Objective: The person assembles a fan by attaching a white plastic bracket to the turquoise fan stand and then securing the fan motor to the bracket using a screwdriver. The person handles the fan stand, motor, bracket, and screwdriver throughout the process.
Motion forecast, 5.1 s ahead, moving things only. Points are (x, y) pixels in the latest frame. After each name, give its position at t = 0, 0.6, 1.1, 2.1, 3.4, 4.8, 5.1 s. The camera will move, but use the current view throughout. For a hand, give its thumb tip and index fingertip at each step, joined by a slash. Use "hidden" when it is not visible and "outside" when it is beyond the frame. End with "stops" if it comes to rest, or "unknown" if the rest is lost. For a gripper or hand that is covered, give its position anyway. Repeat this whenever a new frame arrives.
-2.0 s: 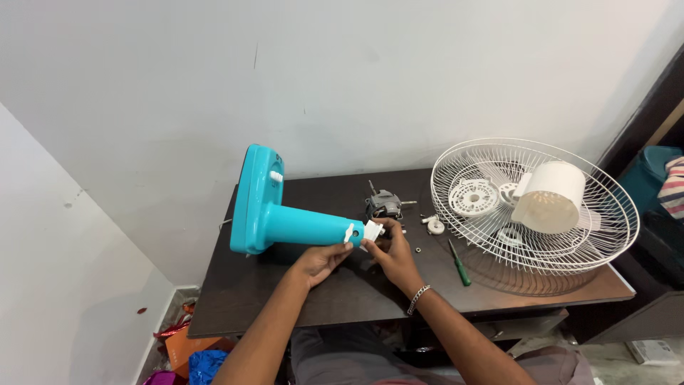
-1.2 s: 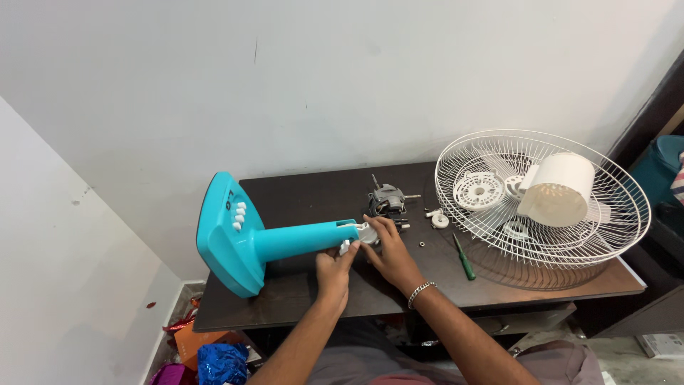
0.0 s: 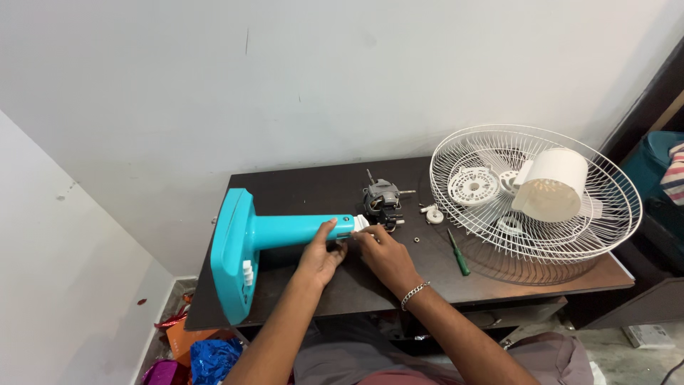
turquoise fan stand: (262, 235) (262, 225) (268, 216) stops
white plastic bracket: (360, 224) (359, 226) (364, 238) (364, 239) (365, 245) stops
small metal nut: (416, 240) (416, 243) (416, 246) (383, 224) (353, 224) hidden hidden
left hand: (333, 220)/(336, 223) (331, 220)/(334, 219) (339, 227)/(346, 212) stops
right hand: (362, 248)/(357, 234) (408, 230)/(409, 224) (419, 244)/(415, 241) (391, 229)/(390, 225) (358, 228)/(356, 220) stops

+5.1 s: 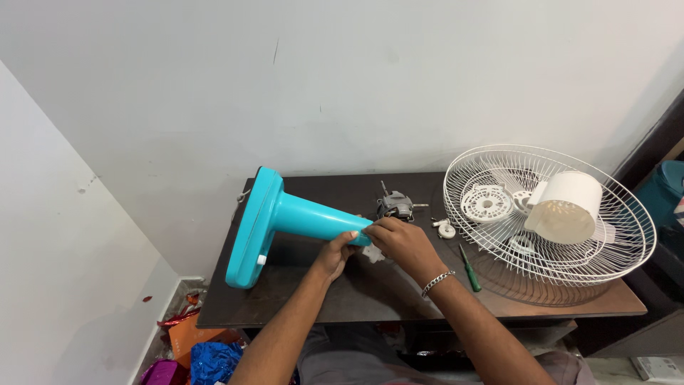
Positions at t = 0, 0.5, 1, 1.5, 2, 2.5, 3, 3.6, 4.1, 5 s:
white plastic bracket: (373, 253) (372, 255) (372, 255) (373, 256) (371, 257) (373, 259) (370, 243) (383, 222) (385, 222) (366, 223)
white wing knob: hidden hidden hidden hidden hidden hidden hidden (355, 239) (361, 227) (349, 225)
left hand: (353, 232)/(360, 220) (353, 233)/(360, 221) (354, 234)/(361, 221) (355, 236)/(362, 221) (355, 238)/(362, 223) (356, 238)/(364, 225) (348, 225)/(355, 224) (351, 241)/(353, 221) (358, 230)/(363, 224) (337, 222)/(345, 222)
right hand: (371, 238)/(369, 230) (368, 239)/(382, 234) (366, 239)/(376, 232) (364, 235)/(379, 236) (365, 234)/(373, 232) (366, 232)/(371, 227) (364, 266)/(368, 222) (375, 227)/(376, 216) (389, 208)/(388, 207) (367, 239)/(369, 206)

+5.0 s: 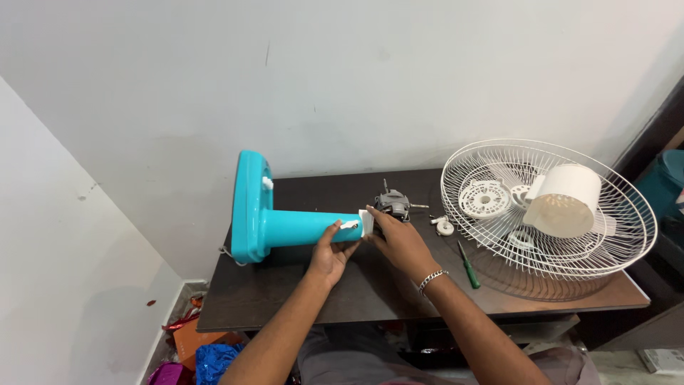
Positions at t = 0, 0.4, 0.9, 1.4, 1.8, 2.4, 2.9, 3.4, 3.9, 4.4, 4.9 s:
turquoise fan stand: (278, 225) (278, 222) (284, 220) (279, 225) (272, 231) (273, 229) (275, 228) (273, 225) (279, 220) (284, 210) (282, 210)
white plastic bracket: (366, 222) (367, 220) (366, 215) (364, 210) (363, 206) (366, 206) (368, 204) (369, 206) (375, 204) (382, 202) (382, 202)
white wing knob: (348, 225) (351, 222) (352, 226) (349, 223) (348, 224) (348, 222) (350, 225) (351, 228) (360, 226) (363, 222) (365, 223)
left hand: (337, 222)/(345, 222) (337, 221)/(346, 221) (344, 221)/(351, 219) (338, 222)/(340, 211) (338, 225)/(334, 210) (337, 223)/(330, 209) (341, 225)/(334, 209) (342, 235)/(334, 208) (353, 235)/(346, 204) (355, 229)/(347, 198) (352, 229)/(345, 197)
right hand: (366, 238)/(368, 205) (369, 237)/(372, 207) (360, 227)/(353, 221) (351, 228)/(348, 216) (351, 231)/(352, 217) (347, 233)/(352, 214) (351, 246)/(346, 228) (358, 239)/(347, 221) (359, 233)/(361, 220) (369, 232)/(364, 217) (371, 237)/(361, 213)

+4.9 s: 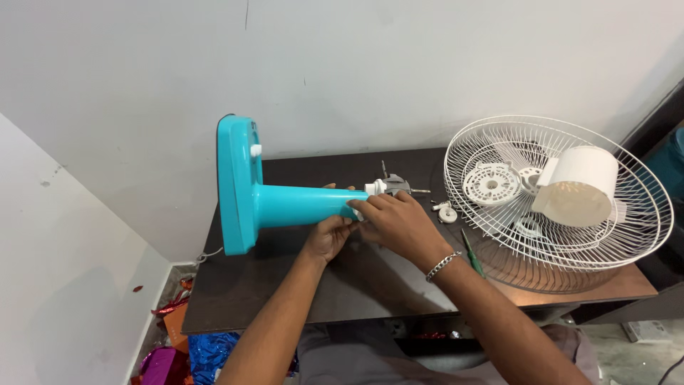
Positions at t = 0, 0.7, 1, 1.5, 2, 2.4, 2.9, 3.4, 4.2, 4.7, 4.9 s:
right hand: (365, 229)/(354, 203) (359, 229)/(354, 213) (353, 220)/(355, 198) (352, 219)/(371, 221) (359, 223)/(367, 210) (357, 234)/(351, 210) (353, 231)/(362, 208) (354, 231)/(366, 211) (362, 228)/(356, 219) (350, 223)/(354, 205) (372, 223)/(386, 202)

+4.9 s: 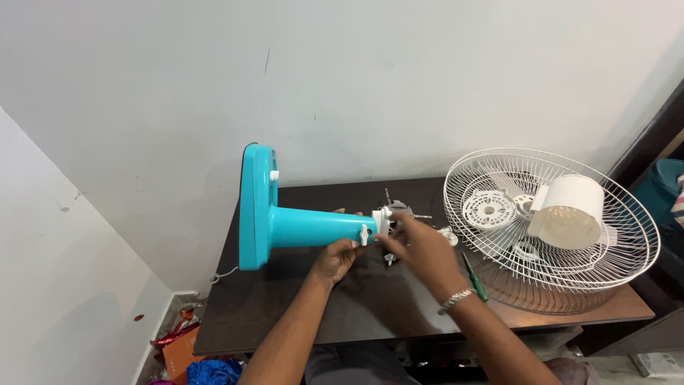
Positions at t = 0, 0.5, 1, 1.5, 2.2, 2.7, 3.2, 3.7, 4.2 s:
green-handled screwdriver: (476, 282) (469, 276) (438, 251) (394, 239) (383, 236) stops
right hand: (379, 241)/(392, 221) (458, 284)/(464, 274) (431, 251)/(429, 244) (383, 244)/(389, 232) (383, 245)/(379, 217) (377, 251)/(364, 235) (372, 253)/(364, 237) (373, 255)/(364, 235) (380, 251)/(364, 236)

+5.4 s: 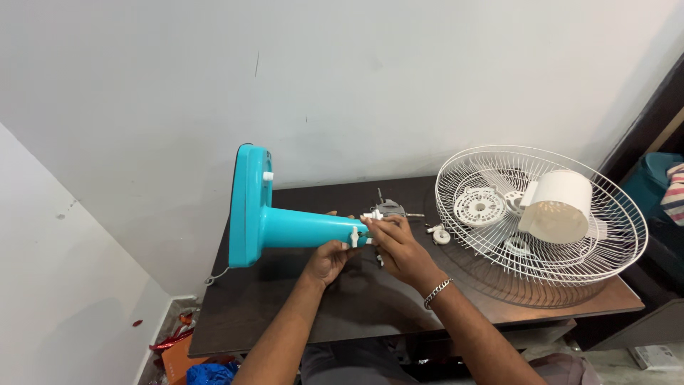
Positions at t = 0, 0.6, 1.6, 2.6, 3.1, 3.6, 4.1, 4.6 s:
green-handled screwdriver: (370, 235) (368, 236) (370, 240) (371, 240) (371, 239) (372, 237) (373, 233) (388, 226)
right hand: (375, 247)/(364, 227) (374, 243)/(363, 226) (369, 249)/(365, 239) (375, 246)/(363, 233) (369, 246)/(365, 234) (368, 243)/(367, 231) (367, 236)/(373, 225) (387, 225)/(393, 215)

